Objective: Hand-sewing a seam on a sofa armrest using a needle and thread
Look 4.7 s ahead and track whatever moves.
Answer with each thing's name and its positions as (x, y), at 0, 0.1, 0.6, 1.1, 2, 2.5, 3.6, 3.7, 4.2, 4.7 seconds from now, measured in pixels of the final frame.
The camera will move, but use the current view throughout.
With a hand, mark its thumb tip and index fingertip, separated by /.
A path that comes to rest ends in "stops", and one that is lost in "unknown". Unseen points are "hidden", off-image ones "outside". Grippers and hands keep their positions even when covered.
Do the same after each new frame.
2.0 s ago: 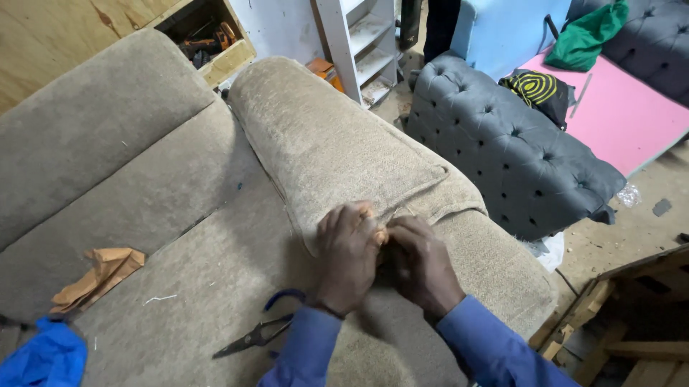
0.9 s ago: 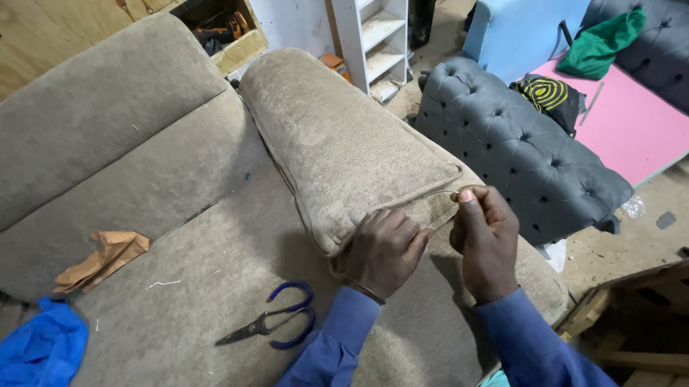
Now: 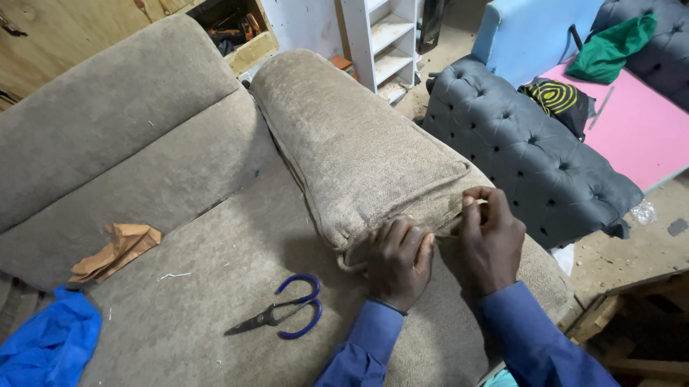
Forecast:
curved needle with thread: (474, 201) (471, 202) (455, 195) (453, 195) (446, 196) (438, 194) (444, 186) (443, 185) (435, 182) (427, 179)
left hand: (430, 234)/(429, 233) (430, 232)/(429, 232) (430, 232)/(426, 232) (429, 232)/(428, 230) (428, 232)/(427, 231) (444, 253)/(433, 248) (404, 205)/(404, 205) (399, 203)/(397, 204) (382, 220)/(385, 211) (402, 185)/(418, 179)
right hand: (467, 200)/(467, 196) (464, 201)/(464, 199) (449, 197)/(454, 191) (444, 197)/(450, 192) (448, 197)/(451, 198) (441, 200)/(440, 204) (438, 195)/(446, 185) (434, 206)/(455, 179) (387, 226)/(393, 228) (439, 184)/(433, 185)

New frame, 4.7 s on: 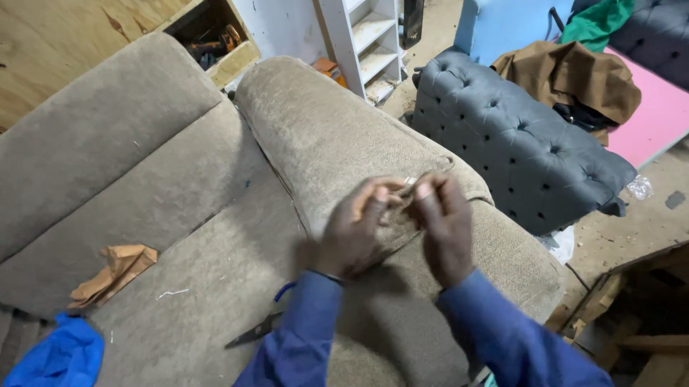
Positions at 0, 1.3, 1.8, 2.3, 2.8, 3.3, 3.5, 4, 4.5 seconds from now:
curved needle with thread: (409, 182) (461, 194) (432, 197) (431, 197) (431, 197) (430, 195) stops
left hand: (385, 190)/(401, 182) (386, 217)/(381, 199) (376, 203)/(379, 196) stops
right hand: (422, 186)/(416, 187) (454, 193)/(450, 187) (433, 201)/(432, 197) (435, 201)/(433, 197) (436, 200)/(435, 197) (429, 197)/(428, 195) (425, 200)/(421, 196) (422, 202)/(420, 198) (425, 198)/(420, 191)

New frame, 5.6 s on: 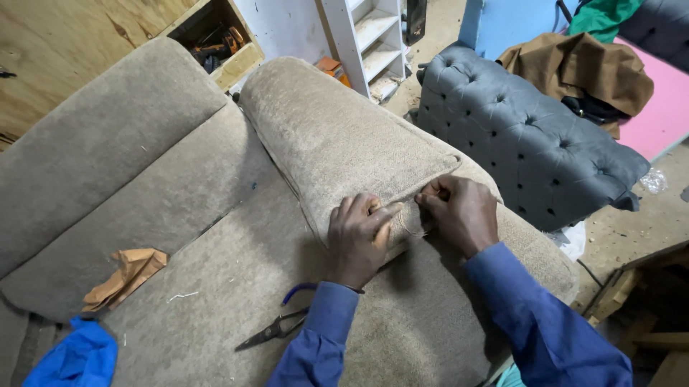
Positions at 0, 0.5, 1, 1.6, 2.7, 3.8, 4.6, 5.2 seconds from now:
curved needle with thread: (422, 197) hidden hidden (462, 191) (502, 149) (440, 198) (436, 202) (431, 200)
left hand: (387, 221)/(398, 210) (382, 231)/(381, 235) (359, 257)/(364, 263) (456, 240)/(445, 240) (429, 230)/(434, 223) (408, 248)/(412, 246) (409, 248)/(409, 236) (407, 247)/(410, 244)
right hand: (422, 199)/(425, 200) (389, 244)/(385, 219) (368, 274)/(362, 257) (479, 189)/(465, 197) (533, 151)/(521, 164) (439, 199)/(437, 197) (434, 201)/(439, 202) (436, 201)/(439, 205)

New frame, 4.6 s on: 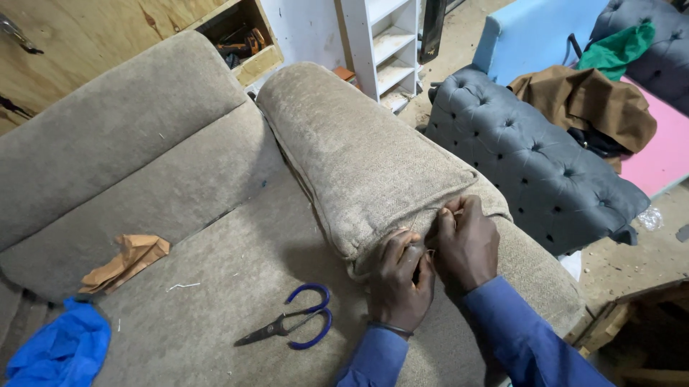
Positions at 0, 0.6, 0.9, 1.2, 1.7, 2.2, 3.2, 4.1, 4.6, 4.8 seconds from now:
curved needle with thread: (450, 212) (444, 210) (441, 211) (445, 211) (444, 210) (453, 216) hidden (380, 204) (482, 185) (469, 188)
left hand: (423, 253)/(423, 242) (421, 252)/(424, 249) (422, 253)/(425, 245) (423, 255)/(423, 244) (422, 253)/(425, 249) (385, 228)/(393, 215) (393, 226)/(390, 219) (383, 215)/(382, 221) (442, 232)/(426, 244) (431, 231)/(411, 246)
right hand: (448, 211)/(452, 212) (449, 212)/(451, 216) (445, 213)/(450, 219) (451, 211)/(449, 213) (445, 212)/(449, 214) (445, 237)/(455, 215) (416, 222)/(424, 201) (395, 243)/(384, 231) (492, 186)/(470, 186) (474, 190)/(455, 193)

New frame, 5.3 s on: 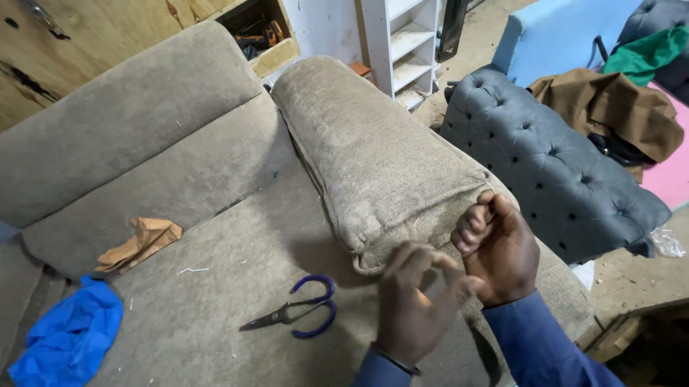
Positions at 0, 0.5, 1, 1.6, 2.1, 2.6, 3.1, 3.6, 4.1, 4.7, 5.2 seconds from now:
curved needle with thread: (488, 187) (478, 191) (498, 191) (459, 213) (461, 210) (453, 210) (459, 211) (459, 211) (439, 210) (444, 213) hidden
left hand: (482, 278)/(450, 272) (440, 255)/(438, 265) (426, 266)/(418, 279) (416, 212)/(404, 201) (411, 207)/(403, 208) (419, 213)/(403, 209) (413, 217)/(400, 209) (411, 217)/(400, 209) (413, 216)/(401, 211) (398, 228)/(413, 218) (406, 232)/(398, 236)
right hand: (498, 198)/(482, 203) (484, 205)/(466, 212) (510, 198)/(489, 203) (456, 217)/(455, 215) (458, 213)/(460, 212) (440, 217)/(436, 212) (451, 213)/(450, 211) (452, 213)/(450, 209) (435, 225)/(432, 222) (446, 211)/(448, 210) (431, 221)/(431, 208)

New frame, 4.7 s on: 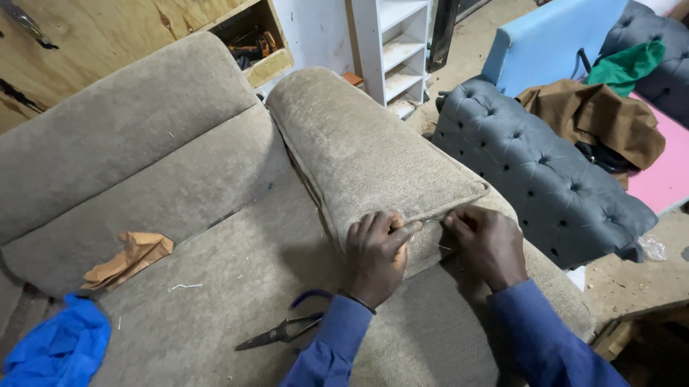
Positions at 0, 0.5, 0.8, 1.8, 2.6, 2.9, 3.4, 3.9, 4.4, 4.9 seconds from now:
curved needle with thread: (445, 223) hidden hidden (461, 236) (494, 203) (481, 219) (458, 222) stops
left hand: (400, 239)/(416, 229) (408, 243)/(400, 247) (400, 250)/(394, 256) (440, 266)/(455, 242) (441, 264)/(443, 262) (444, 263)/(435, 269) (433, 262)/(428, 268) (437, 266)/(429, 277) stops
right hand: (446, 220)/(448, 219) (433, 232)/(434, 219) (405, 266)/(404, 241) (470, 245)/(455, 260) (510, 207)/(488, 219) (494, 224)/(478, 231) (469, 229)/(457, 221) (455, 225)/(454, 224) stops

